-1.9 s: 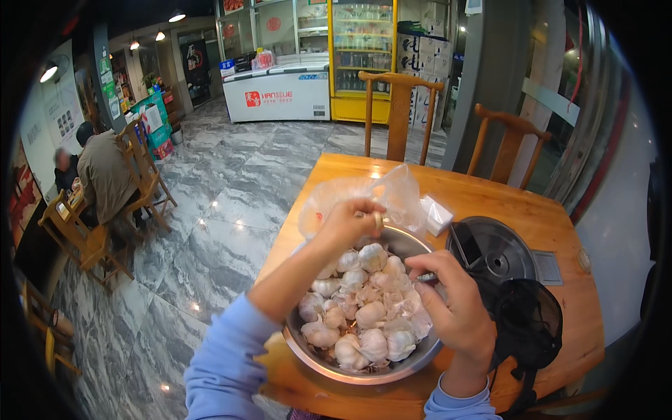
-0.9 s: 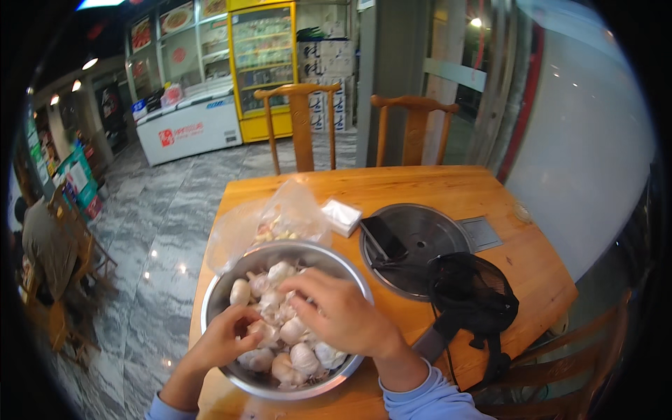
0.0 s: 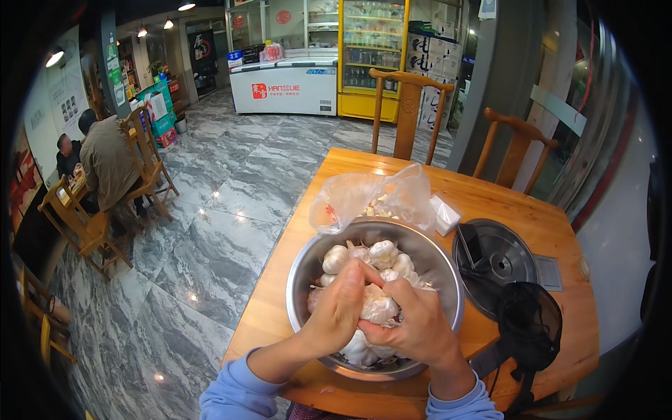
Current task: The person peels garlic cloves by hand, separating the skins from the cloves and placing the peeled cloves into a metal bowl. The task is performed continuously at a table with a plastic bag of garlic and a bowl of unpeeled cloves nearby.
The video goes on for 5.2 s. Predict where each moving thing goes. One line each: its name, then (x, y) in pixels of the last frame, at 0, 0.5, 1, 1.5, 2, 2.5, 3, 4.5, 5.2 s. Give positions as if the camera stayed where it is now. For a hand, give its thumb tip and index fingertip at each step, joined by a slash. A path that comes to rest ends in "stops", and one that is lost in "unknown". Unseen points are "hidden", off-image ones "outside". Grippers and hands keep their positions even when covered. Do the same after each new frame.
garlic bulb: (376, 306) (366, 294) (376, 316) hidden hidden hidden hidden hidden hidden
left hand: (354, 270)/(377, 284) (346, 257)/(365, 272) (344, 311)/(351, 286) (310, 271)/(344, 279) (302, 264)/(321, 279) (330, 243)/(337, 266) (318, 252)/(338, 253) (342, 276)/(338, 254) (339, 273)/(345, 259)
right hand: (360, 320)/(375, 285) (353, 308)/(374, 277) (368, 326)/(383, 290) (369, 307)/(370, 294) (388, 276)/(367, 272) (361, 286)/(368, 277) (363, 304)/(365, 278) (352, 288)/(370, 284) (337, 304)/(352, 301)

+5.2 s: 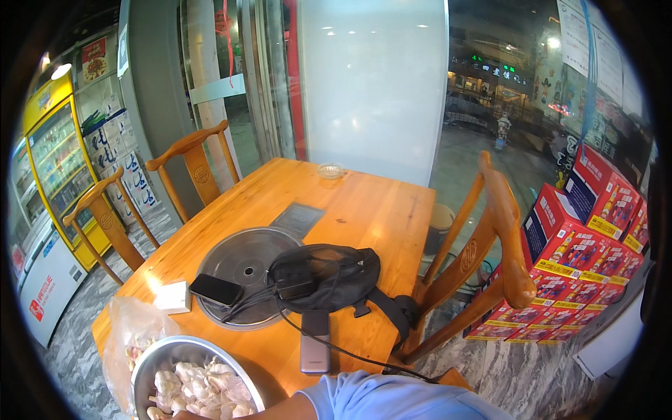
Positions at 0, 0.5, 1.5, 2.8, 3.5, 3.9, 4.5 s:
left hand: outside outside/(171, 412) outside outside outside/(158, 409) (148, 417)/(163, 415) (160, 415)/(166, 402)
right hand: outside outside/(160, 416) outside/(171, 418) outside outside/(164, 410) outside/(161, 417) (174, 412)/(169, 402)

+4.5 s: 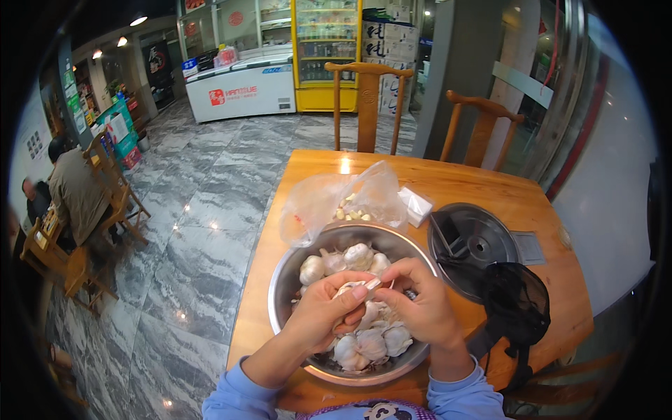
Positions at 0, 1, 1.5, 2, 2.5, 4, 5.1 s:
garlic bulb: (348, 294) (330, 278) (335, 285) (340, 293) (342, 293) (348, 303) (341, 315)
single garlic clove: (372, 285) (355, 266) (363, 279) (369, 288) (369, 285) (372, 289) (368, 282)
left hand: (363, 285)/(374, 279) (346, 269)/(357, 259) (347, 272)/(364, 268) (358, 281)/(370, 278) (366, 286)/(369, 278) (362, 302)/(373, 275) (350, 274)/(375, 275)

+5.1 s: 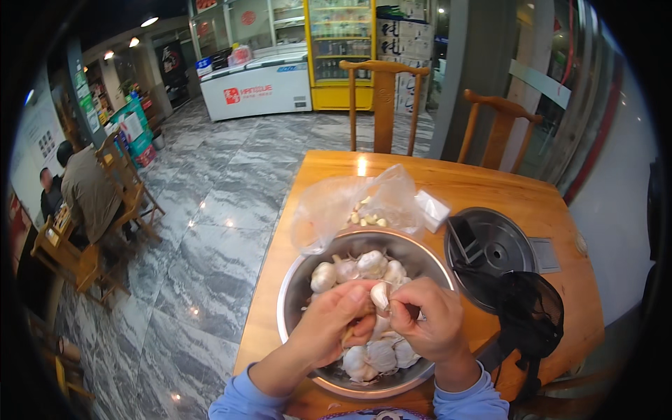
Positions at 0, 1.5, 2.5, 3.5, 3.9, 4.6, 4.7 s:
garlic bulb: (350, 330) (341, 300) (346, 298) (332, 317) (326, 339) (356, 340) (347, 332)
single garlic clove: (380, 296) (365, 292) (369, 297) (364, 321) (362, 334) (386, 315) (382, 312)
small metal peeling tool: hidden (410, 316) (447, 302) (407, 323) (411, 334) hidden hidden
left hand: (361, 287)/(387, 288) (361, 298)/(367, 274) (364, 299)/(368, 278) (353, 310)/(345, 315) (350, 334)/(347, 319) (383, 333)/(380, 312) (377, 328)/(366, 307)
right hand: (392, 302)/(398, 297) (377, 311)/(382, 303) (412, 296)/(419, 291) (373, 328)/(376, 313) (375, 340)/(379, 326) (401, 298)/(398, 304) (401, 294)/(395, 299)

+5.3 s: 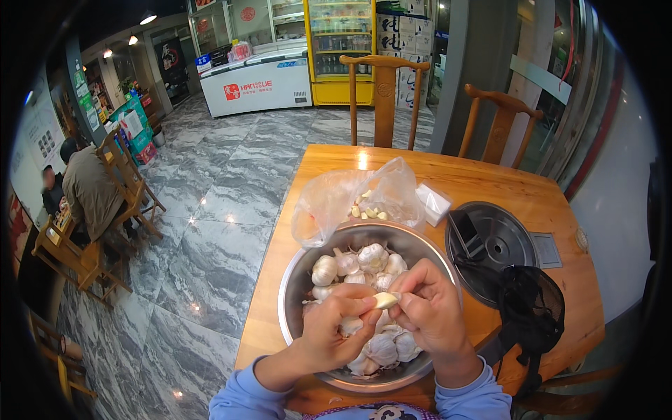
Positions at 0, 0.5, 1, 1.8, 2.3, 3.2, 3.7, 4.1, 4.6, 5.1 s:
garlic bulb: (351, 324) (363, 315) (343, 300) (346, 310) (350, 311) (358, 309) (351, 303) (343, 310) (344, 296) (353, 297)
single garlic clove: (384, 300) (386, 297) (363, 289) (374, 293) (376, 290) (380, 289) (377, 287) (368, 283) (374, 298) (389, 274)
left hand: (378, 316)/(370, 301) (369, 316)/(391, 280) (359, 294)/(361, 273) (352, 278)/(368, 283) (356, 280)/(361, 284) (375, 307)/(380, 278) (374, 299)/(373, 276) (359, 283)/(371, 269) (367, 285)/(371, 280) (351, 269)/(373, 279)
right hand: (398, 296)/(403, 291) (402, 289)/(406, 284) (419, 284)/(424, 280) (381, 305)/(383, 287) (380, 306)/(385, 283) (385, 301)/(390, 293) (394, 299)/(400, 291) (400, 300)/(394, 274) (380, 308)/(380, 287) (389, 285)/(395, 270)

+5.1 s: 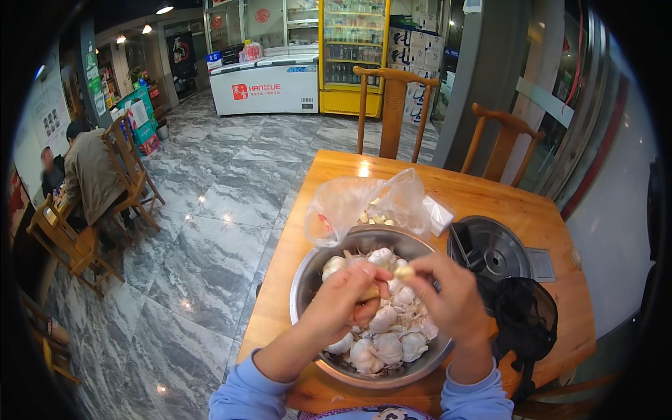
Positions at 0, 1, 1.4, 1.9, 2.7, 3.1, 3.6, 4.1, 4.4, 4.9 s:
left hand: (369, 267)/(387, 278) (377, 269)/(385, 277) (353, 258)/(374, 274) (372, 279)/(377, 264) (355, 284)/(351, 277) (334, 278)/(333, 267) (352, 287)/(360, 282) (349, 273)/(362, 283) (360, 275)/(368, 282) (368, 284)/(364, 272)
right hand: (403, 283)/(409, 269) (387, 289)/(388, 282) (393, 296)/(395, 279) (384, 295)/(385, 279) (369, 322)/(385, 299) (367, 320)/(373, 295) (343, 316)/(359, 296) (367, 292)/(369, 287) (370, 295)/(373, 293) (384, 306)/(386, 301)

